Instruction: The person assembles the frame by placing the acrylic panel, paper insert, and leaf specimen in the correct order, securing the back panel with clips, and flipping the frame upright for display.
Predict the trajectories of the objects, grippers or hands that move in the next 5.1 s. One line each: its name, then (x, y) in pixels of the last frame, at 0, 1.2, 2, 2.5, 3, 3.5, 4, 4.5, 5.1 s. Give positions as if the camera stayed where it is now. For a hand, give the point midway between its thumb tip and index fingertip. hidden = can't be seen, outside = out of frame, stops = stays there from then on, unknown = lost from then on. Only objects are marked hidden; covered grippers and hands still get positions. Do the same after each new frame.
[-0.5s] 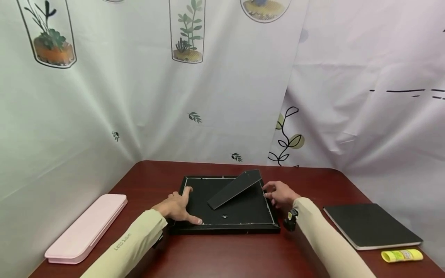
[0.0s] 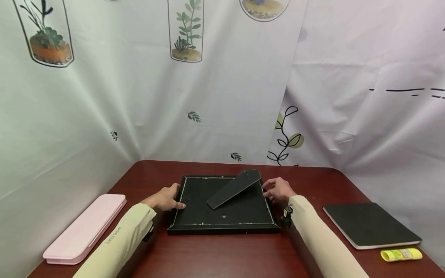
left hand: (177, 199) (177, 202) (175, 193) (175, 191) (175, 188) (179, 180) (182, 182) (188, 182) (186, 184)

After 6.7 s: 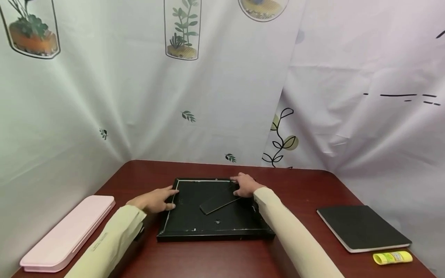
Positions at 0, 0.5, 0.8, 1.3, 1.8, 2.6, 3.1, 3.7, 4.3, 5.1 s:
black picture frame with leaf specimens: (216, 207) (216, 207) (216, 207) (216, 207) (216, 207) (217, 207) (219, 205) (213, 169) (224, 167) (208, 177)
left hand: (173, 202) (171, 227) (176, 225) (176, 223) (171, 222) (171, 231) (171, 214) (201, 134) (249, 135) (253, 141)

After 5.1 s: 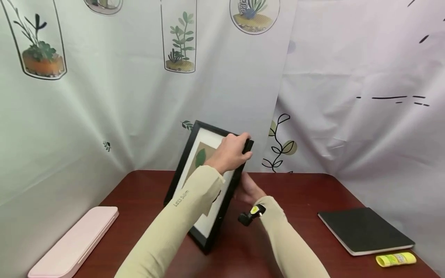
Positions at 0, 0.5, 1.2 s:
black picture frame with leaf specimens: (208, 184) (199, 189) (200, 189)
left hand: (249, 146) (243, 149) (165, 162)

